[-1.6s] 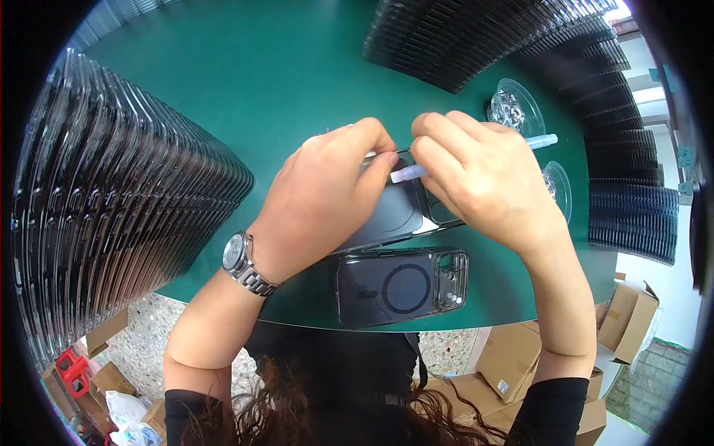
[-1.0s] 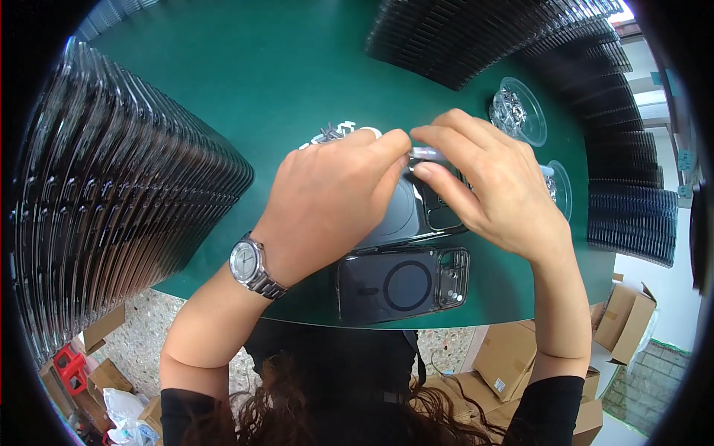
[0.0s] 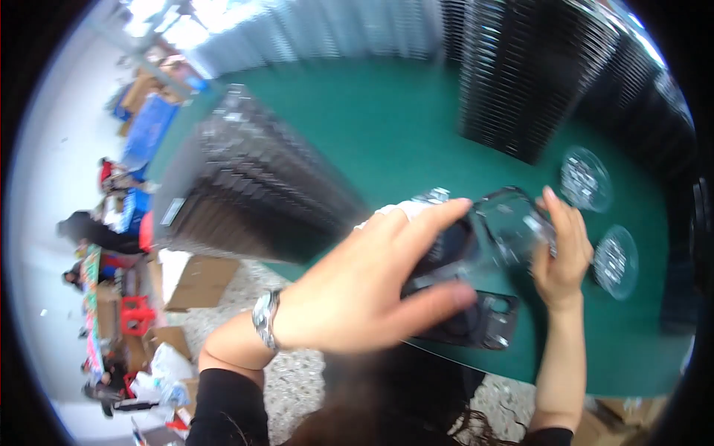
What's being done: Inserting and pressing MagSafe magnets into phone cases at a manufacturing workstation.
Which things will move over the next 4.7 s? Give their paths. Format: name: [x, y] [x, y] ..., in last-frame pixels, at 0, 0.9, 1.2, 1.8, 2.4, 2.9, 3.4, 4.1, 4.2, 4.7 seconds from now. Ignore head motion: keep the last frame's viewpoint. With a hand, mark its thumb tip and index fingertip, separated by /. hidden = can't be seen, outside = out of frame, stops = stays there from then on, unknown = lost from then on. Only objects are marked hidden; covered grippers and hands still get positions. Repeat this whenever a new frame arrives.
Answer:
pale blue pen-like tool: [543, 230] [513, 222] [516, 219] [514, 217] [502, 235] [492, 193] [523, 181] [479, 225] [481, 227] [526, 254]
smoky transparent phone case: [469, 240] [212, 128] [191, 151] [224, 189] [224, 189] [224, 189] [224, 189] hidden hidden hidden
smoky transparent phone case: [469, 319] [469, 319] [469, 319] [466, 314] [401, 286] [389, 307] [466, 259] [459, 276] [459, 276] [461, 283]
left hand: [445, 299]/[455, 205] [204, 195]/[184, 101] [202, 241]/[173, 118] [436, 358]/[484, 318] [379, 308]/[386, 271] [371, 284]/[376, 272] [457, 229]/[456, 221] [458, 235]/[451, 230] [458, 237]/[450, 231] [460, 246]/[454, 243]
right hand: [536, 220]/[545, 190] [514, 226]/[516, 207] [515, 225]/[518, 207] [510, 221]/[516, 204] [496, 236]/[492, 222] [463, 198]/[459, 191] [512, 191]/[516, 183] [484, 233]/[486, 224] [482, 238]/[486, 228] [482, 256]/[486, 241]

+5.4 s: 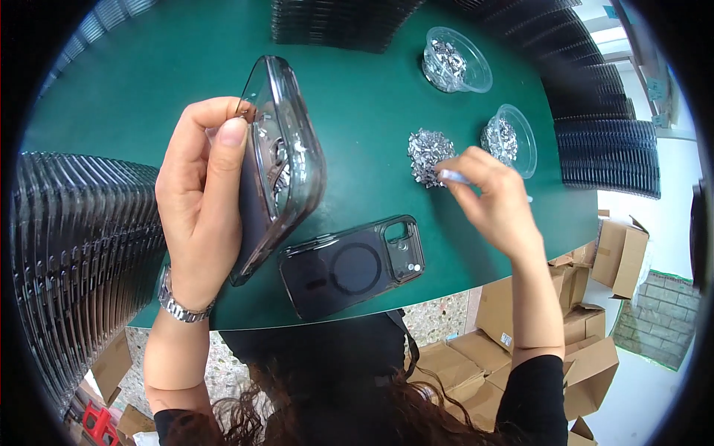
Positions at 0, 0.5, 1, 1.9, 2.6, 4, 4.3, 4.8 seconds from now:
pale blue pen-like tool: [459, 177] [466, 201] [453, 196] [385, 196] [375, 181] [389, 164] [378, 161] [465, 99]
smoky transparent phone case: [273, 178] [306, 211] [313, 215] [327, 232] [330, 246] hidden hidden hidden
left hand: [232, 127]/[250, 117] [269, 153]/[278, 145] [284, 158]/[290, 153] [308, 193]/[313, 186] [323, 203]/[313, 200] unknown
right hand: [451, 181]/[446, 170] [457, 201]/[450, 189] [444, 199]/[437, 189] [379, 197]/[375, 183] [366, 195]/[361, 164] [383, 168]/[380, 127] [371, 169]/[365, 135] [449, 110]/[444, 90]

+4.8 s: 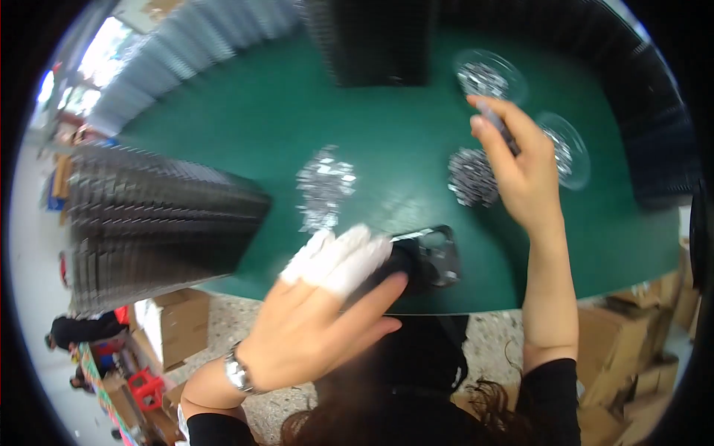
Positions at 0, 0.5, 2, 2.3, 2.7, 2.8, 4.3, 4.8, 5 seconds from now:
pale blue pen-like tool: [495, 122] [509, 223] [535, 219] [428, 230] [423, 219] [428, 220] [372, 167] [420, 218] [413, 214]
smoky transparent phone case: [399, 264] [414, 271] [387, 265] [402, 275] [406, 273] [407, 273] [417, 289] [408, 267] [405, 267]
left hand: [374, 331]/[392, 276] [398, 304]/[416, 232] [377, 220]/[381, 220] [383, 230]/[388, 228] [385, 229]/[383, 228] [389, 228]/[382, 226] [408, 255]/[398, 246] [383, 222]/[382, 219] [384, 224]/[382, 221]
right hand: [481, 134]/[477, 117] [505, 221]/[503, 215] [503, 225]/[508, 225] [438, 233]/[425, 221] [428, 228]/[422, 216] [427, 229]/[421, 215] [366, 176]/[371, 167] [421, 220]/[413, 211] [416, 221]/[417, 212]

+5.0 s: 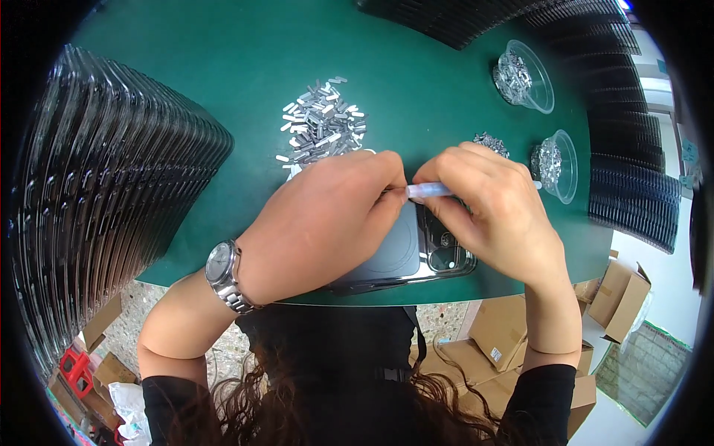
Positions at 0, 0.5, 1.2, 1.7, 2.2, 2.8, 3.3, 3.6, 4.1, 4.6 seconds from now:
pale blue pen-like tool: [435, 190] [445, 189] [485, 206] [496, 162] [453, 159] [444, 157] [447, 152] [460, 168] [377, 156] [419, 136]
smoky transparent phone case: [396, 245] [393, 247] [404, 241] [409, 204] hidden hidden hidden hidden hidden hidden
smoky transparent phone case: hidden hidden hidden [396, 251] [396, 251] [396, 251] [396, 251] [398, 254] [282, 273] [334, 264]
left hand: [393, 196]/[387, 190] [396, 203]/[383, 194] [397, 207]/[389, 198] [408, 269]/[372, 189] unknown
right hand: [434, 198]/[445, 190] [440, 205]/[439, 183] [437, 204]/[439, 183] [468, 161]/[497, 129] [450, 160]/[460, 133] [440, 158]/[448, 135] [441, 152]/[449, 130] [448, 162]/[454, 137] [377, 160]/[372, 147] [406, 151]/[404, 141]

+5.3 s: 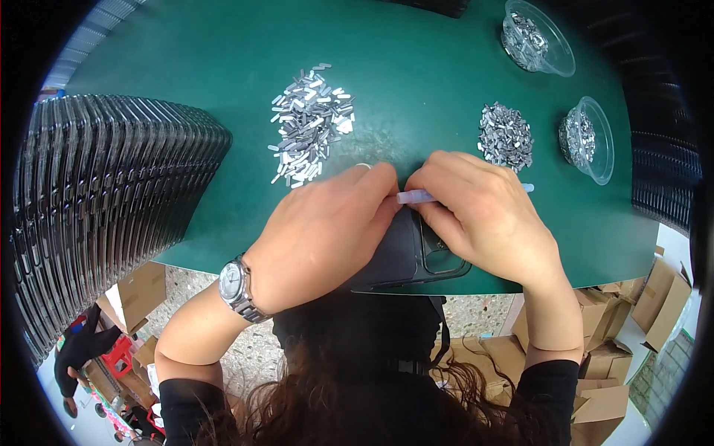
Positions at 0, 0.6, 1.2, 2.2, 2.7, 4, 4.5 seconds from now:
pale blue pen-like tool: [422, 196] [487, 213] [478, 209] [544, 225] [530, 238] [527, 197] [508, 192]
left hand: [389, 202]/[379, 194] [399, 206]/[380, 202] [393, 207]/[392, 198] [396, 210]/[399, 198] [388, 207]/[382, 202] [380, 217]/[405, 201] [403, 205]/[393, 196]
right hand: [426, 203]/[433, 194] [434, 217]/[429, 188] [430, 213]/[433, 199] [433, 208]/[433, 193] [427, 218]/[426, 196] [513, 189]/[512, 182] [486, 192]/[491, 181]

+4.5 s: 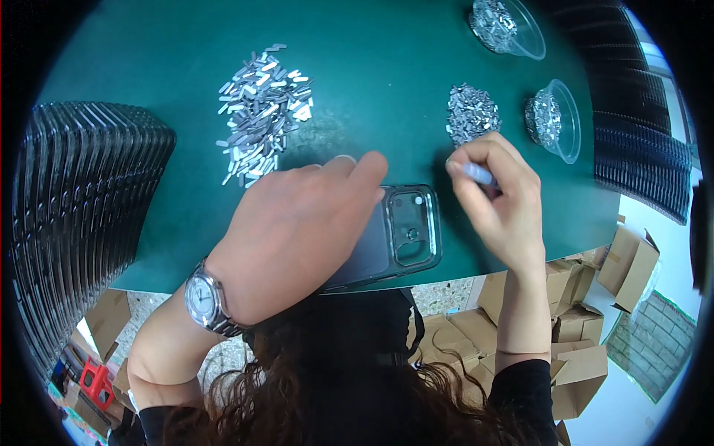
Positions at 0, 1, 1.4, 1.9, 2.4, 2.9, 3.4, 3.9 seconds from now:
pale blue pen-like tool: [479, 174] [421, 196] [462, 208] [526, 232] [448, 179] [447, 177] [443, 173] [452, 177]
smoky transparent phone case: [368, 242] [375, 242] [374, 240] [386, 247] hidden hidden hidden hidden
tall stack of dark phone cases: [84, 206] [84, 206] [84, 206] [84, 206] [84, 206] [84, 206] [84, 206] [54, 173]
left hand: [368, 196]/[356, 187] [378, 196]/[363, 193] [380, 190]/[361, 188] [380, 285]/[361, 231] unknown
right hand: [455, 175]/[459, 164] [416, 205]/[412, 168] [405, 196]/[410, 176] [424, 222]/[467, 215] [399, 176]/[398, 157] [392, 177]/[393, 158] [388, 174]/[390, 155] [400, 172]/[402, 157]

